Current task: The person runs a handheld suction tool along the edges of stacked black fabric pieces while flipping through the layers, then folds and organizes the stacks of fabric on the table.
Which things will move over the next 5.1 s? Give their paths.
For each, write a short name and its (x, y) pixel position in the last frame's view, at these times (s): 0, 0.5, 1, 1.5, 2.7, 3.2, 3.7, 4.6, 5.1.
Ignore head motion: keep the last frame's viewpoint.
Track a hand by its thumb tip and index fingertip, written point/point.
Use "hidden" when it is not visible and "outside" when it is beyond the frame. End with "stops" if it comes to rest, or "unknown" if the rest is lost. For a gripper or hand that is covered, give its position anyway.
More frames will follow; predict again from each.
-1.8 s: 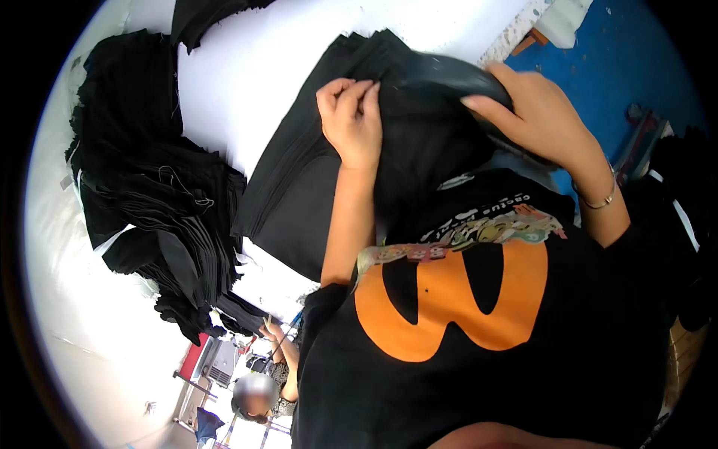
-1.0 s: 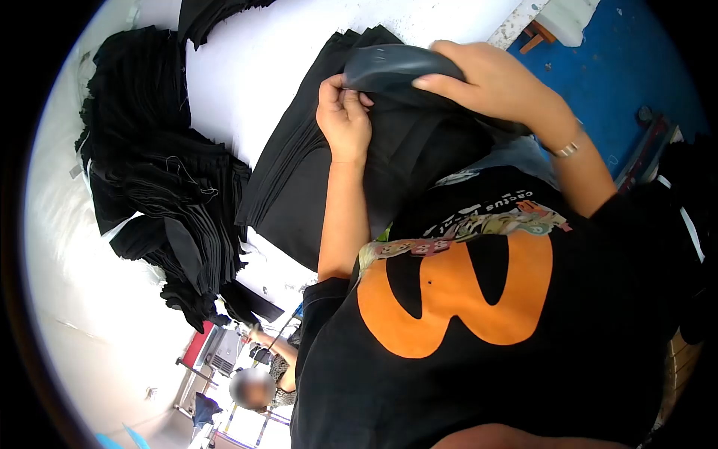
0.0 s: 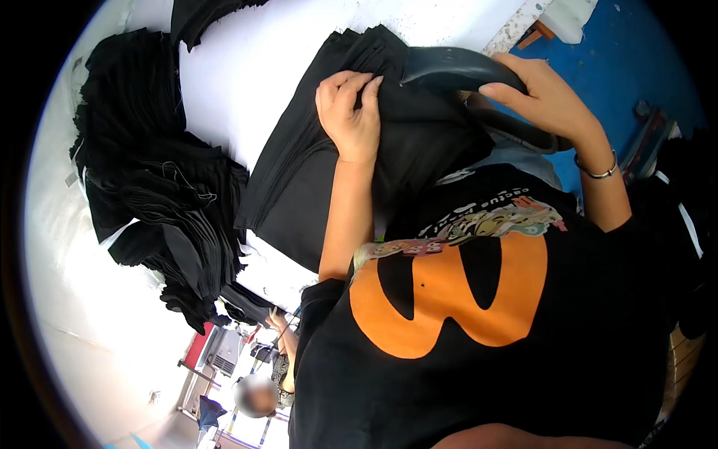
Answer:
dark gray handheld suction nozzle with hose: (469, 66) (420, 50) (469, 64) (428, 44) (462, 62) (431, 49) (432, 63) (415, 47) hidden
stack of black fabric pieces: (342, 159) (344, 157) (345, 158) (346, 159) (346, 168) (322, 191) (314, 195) (316, 263) (316, 263)
left hand: (374, 78)/(365, 74) (360, 74)/(364, 68) (378, 94)/(371, 86) (375, 79)/(369, 78) (365, 115)/(362, 121) (360, 96)/(339, 87) (363, 95)/(347, 92) (367, 95)/(358, 89) (374, 100)/(357, 91)
right hand: (474, 86)/(480, 75) (445, 71)/(450, 56) (483, 84)/(486, 77) (445, 64)/(451, 53) (478, 81)/(491, 76) (456, 75)/(474, 65) (461, 98)/(488, 77) (422, 75)/(434, 42) (391, 93)/(403, 60)

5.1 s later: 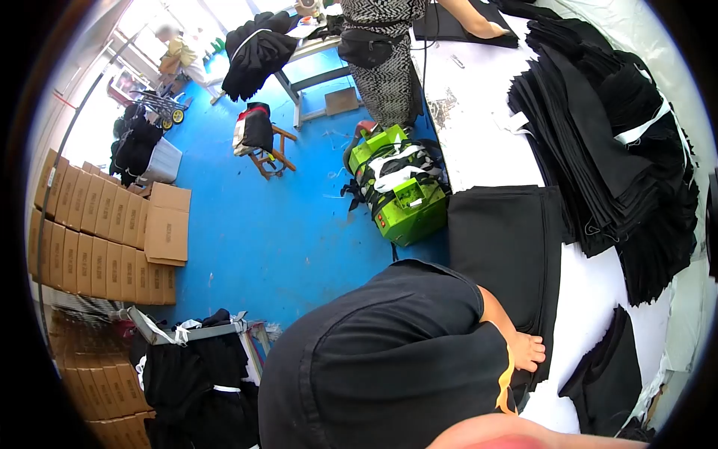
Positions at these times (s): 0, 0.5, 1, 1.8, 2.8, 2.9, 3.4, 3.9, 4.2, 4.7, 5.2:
stack of black fabric pieces: (507, 275) (507, 275) (507, 275) (535, 292) (546, 303) (548, 297) (540, 296) (536, 311) (522, 338) stops
left hand: (518, 369)/(527, 365) (513, 371)/(526, 365) (511, 372)/(527, 368) (530, 375)/(533, 375) (520, 383)/(527, 383) (519, 382)/(525, 381) (520, 380)/(526, 379) (523, 383)/(522, 383) (529, 383)/(530, 384) (524, 385)/(525, 385) (518, 391)/(526, 390)
right hand: (517, 386)/(516, 392) (535, 352)/(533, 357) (518, 388)/(515, 393) (493, 417)/(486, 415) (508, 414)/(498, 416) (501, 412)/(489, 417) (506, 409)/(495, 413) (497, 416)/(494, 415) (500, 422)/(485, 420) stops

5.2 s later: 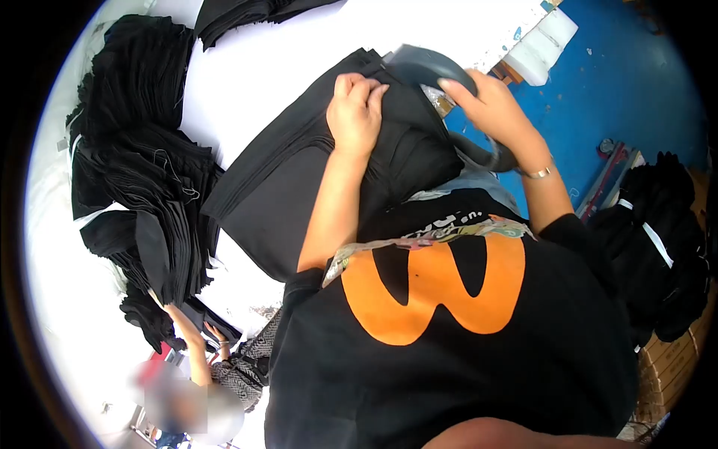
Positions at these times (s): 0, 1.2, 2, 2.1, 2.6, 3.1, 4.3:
dark gray handheld suction nozzle with hose: (435, 67) (436, 57) (444, 54) (440, 58) (431, 51) (460, 70) (434, 65)
stack of black fabric pieces: (331, 166) (344, 149) (347, 136) (349, 136) (352, 142) (352, 141) (358, 149)
left hand: (384, 90)/(375, 82) (384, 102)/(378, 105) (375, 67)/(375, 60) (373, 65)/(374, 58) (377, 70)/(371, 58) (377, 74)/(379, 65) (375, 80)/(371, 76)
right hand: (444, 86)/(461, 91) (449, 66)/(461, 88) (456, 60)/(467, 80) (450, 58)/(460, 77) (442, 58)/(452, 76) (468, 74)/(470, 88) (448, 69)/(457, 91)

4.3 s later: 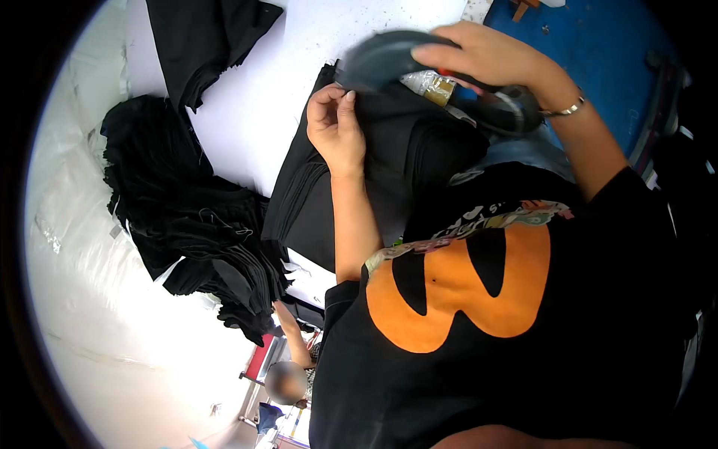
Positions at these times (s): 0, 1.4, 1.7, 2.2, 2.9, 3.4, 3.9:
dark gray handheld suction nozzle with hose: (402, 53) (371, 40) (389, 58) (396, 29) (399, 42) (383, 67) (401, 71)
stack of black fabric pieces: (359, 174) (345, 177) (344, 176) (357, 171) (348, 178) (351, 184) (344, 180)
left hand: (350, 93)/(343, 91) (339, 98)/(336, 94) (342, 98)/(326, 88) (353, 94)/(346, 95) (353, 98)/(347, 102) (354, 99)/(350, 100) (348, 102)/(335, 100)
right hand: (417, 56)/(446, 70) (386, 51)/(418, 64) (406, 65)/(435, 72) (421, 31)/(445, 49) (419, 55)/(423, 45) (400, 74)/(410, 59) (416, 90)/(431, 76)

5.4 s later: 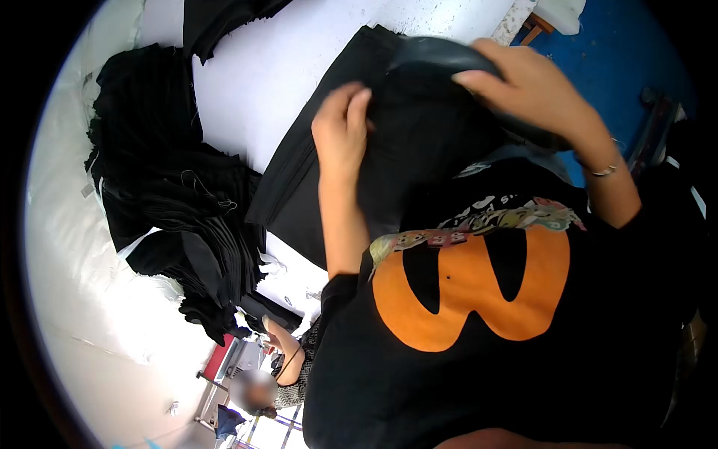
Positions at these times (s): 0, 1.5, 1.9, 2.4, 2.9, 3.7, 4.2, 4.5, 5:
dark gray handheld suction nozzle with hose: (449, 58) (394, 29) (402, 28) (429, 59) (338, 90) (433, 60) (435, 58) (443, 52) (422, 33)
stack of black fabric pieces: (357, 155) (357, 169) (355, 166) (356, 164) (343, 183) (342, 178) (355, 163) (357, 155) (366, 154)
left hand: (381, 102)/(372, 95) (353, 82)/(345, 81) (355, 67)/(343, 62) (365, 89)/(334, 80) (371, 136)/(360, 137) (356, 114)/(346, 127) (376, 82)/(357, 77) (385, 121)/(380, 115) (360, 64)/(354, 61)
right hand: (463, 78)/(470, 61) (406, 52)/(439, 44) (413, 52)/(446, 44) (432, 77)/(462, 62) (346, 106)/(364, 77) (443, 86)/(478, 68) (433, 74)/(461, 61) (443, 63)/(463, 47) (432, 44)/(448, 39)

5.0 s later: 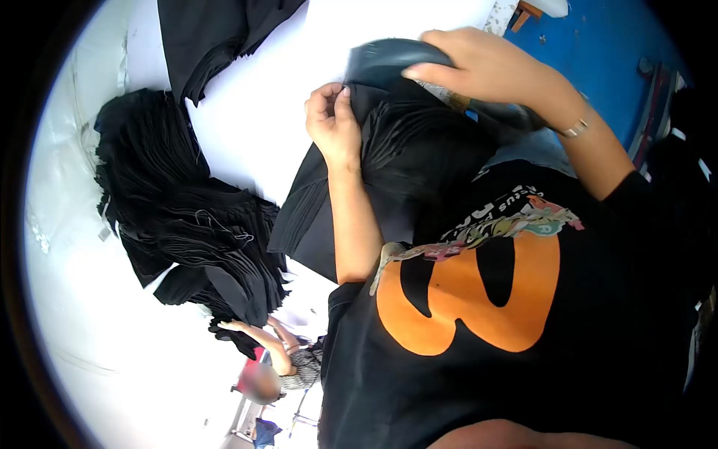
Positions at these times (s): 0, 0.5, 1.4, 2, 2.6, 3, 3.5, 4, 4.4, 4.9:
dark gray handheld suction nozzle with hose: (404, 58) (419, 68) (373, 74) (442, 76) (399, 57) (417, 71) (397, 58) (392, 67) (412, 74) (437, 78)
stack of black fabric pieces: (368, 182) (366, 180) (351, 218) (363, 196) (366, 190) (362, 192) (363, 190) (362, 204) (368, 200) (369, 196)
left hand: (349, 92)/(343, 90) (329, 119)/(336, 117) (346, 107)/(341, 102) (356, 137)/(362, 136) (347, 87)/(350, 82) (347, 91)/(353, 80) (345, 88)/(350, 83) (375, 114)/(353, 105) (367, 100)/(350, 96) (352, 112)/(348, 108)
right hand: (415, 71)/(432, 58) (432, 84)/(453, 77) (393, 93)/(410, 74) (457, 94)/(469, 80) (420, 68)/(438, 70) (437, 84)/(435, 72) (417, 81)/(431, 69) (405, 90)/(425, 70) (429, 93)/(446, 74) (459, 92)/(464, 81)

